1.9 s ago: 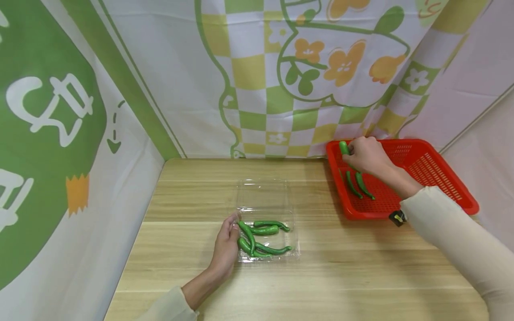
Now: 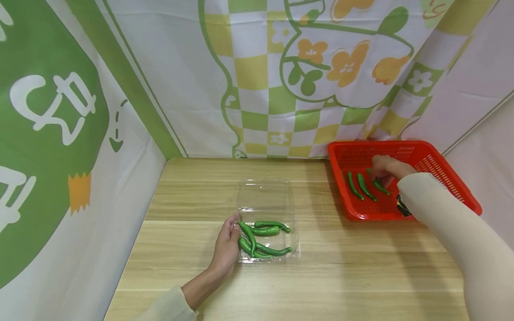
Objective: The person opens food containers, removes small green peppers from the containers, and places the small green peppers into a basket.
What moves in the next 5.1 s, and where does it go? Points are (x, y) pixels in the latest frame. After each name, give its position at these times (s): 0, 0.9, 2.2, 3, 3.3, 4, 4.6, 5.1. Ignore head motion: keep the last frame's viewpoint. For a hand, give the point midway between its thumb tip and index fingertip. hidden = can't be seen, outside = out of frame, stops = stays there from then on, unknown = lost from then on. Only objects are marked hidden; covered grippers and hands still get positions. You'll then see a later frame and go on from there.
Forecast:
right hand: (363, 178) (361, 181) (357, 160) (334, 161) (325, 164) (295, 185) (280, 196) (272, 213)

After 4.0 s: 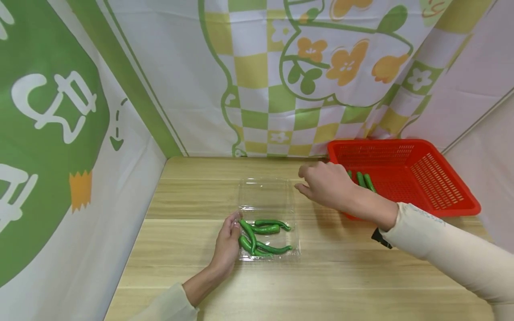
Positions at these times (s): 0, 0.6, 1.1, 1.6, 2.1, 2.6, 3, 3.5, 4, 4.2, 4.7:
small dark green pepper: (274, 250) (274, 250) (274, 250) (274, 250) (274, 250) (274, 250) (262, 243) (259, 239) (257, 237) (257, 237) (260, 233)
right hand: (295, 184) (279, 195) (272, 212) (266, 227) (265, 239) (263, 242) (262, 242) (259, 241) (260, 239) (260, 240) (263, 237)

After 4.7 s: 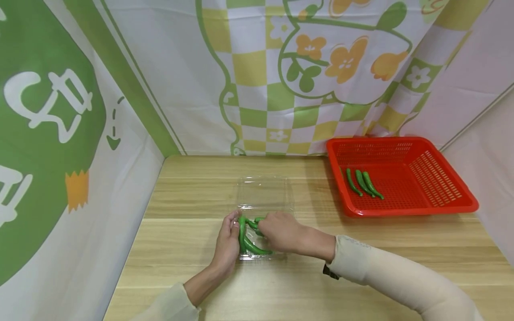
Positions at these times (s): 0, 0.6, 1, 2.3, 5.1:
small dark green pepper: (259, 233) (274, 220) (284, 211) (352, 165) (378, 185)
right hand: (262, 235) (277, 226) (286, 213) (348, 171) (367, 177)

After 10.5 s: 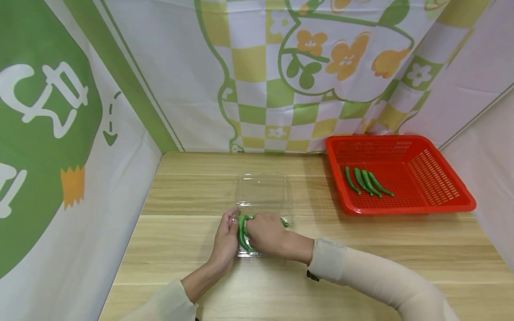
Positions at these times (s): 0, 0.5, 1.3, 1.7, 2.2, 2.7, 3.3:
small green pepper: (247, 233) (247, 231) (251, 228) (255, 221) (269, 204) (287, 186) (320, 162)
right hand: (248, 234) (248, 235) (253, 234) (258, 228) (266, 211) (283, 191) (315, 169)

